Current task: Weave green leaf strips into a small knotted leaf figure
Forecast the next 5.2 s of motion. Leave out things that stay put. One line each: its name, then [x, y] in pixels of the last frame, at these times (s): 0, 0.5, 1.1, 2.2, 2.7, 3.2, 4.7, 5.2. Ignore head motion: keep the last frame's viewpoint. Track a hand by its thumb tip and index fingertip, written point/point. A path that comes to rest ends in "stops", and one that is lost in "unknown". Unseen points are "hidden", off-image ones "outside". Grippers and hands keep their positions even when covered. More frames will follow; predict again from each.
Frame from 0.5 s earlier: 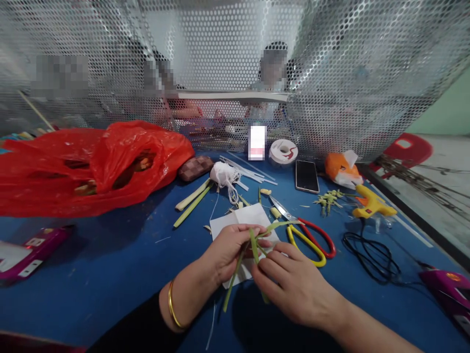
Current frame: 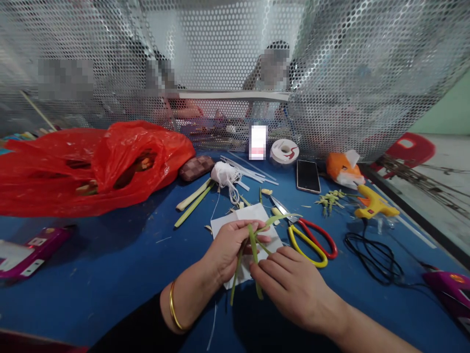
green leaf strips woven into a knot: [253, 238] [251, 236] [257, 241] [253, 233] [265, 247] [266, 252] [265, 247] [264, 244]
left hand: [258, 224]/[263, 224] [256, 221]/[260, 222] [266, 233]/[268, 231] [254, 222]/[259, 222] [277, 243]/[281, 249] [282, 250]/[279, 253] [275, 242]/[275, 247] [272, 239]/[272, 241]
right hand: [260, 276]/[249, 269] [259, 267]/[249, 261] [249, 281]/[237, 274] [273, 237]/[274, 239] [277, 236]/[274, 241] [272, 237]/[276, 244] [274, 239]/[282, 252] [280, 225]/[276, 229]

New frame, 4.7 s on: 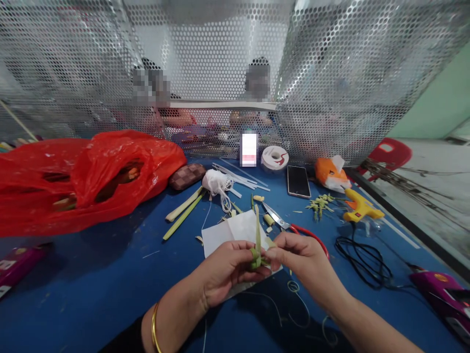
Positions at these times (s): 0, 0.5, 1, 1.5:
right hand: [265, 249]/[274, 263] [271, 235]/[268, 239] [271, 239]/[266, 245] [273, 239]/[274, 252]

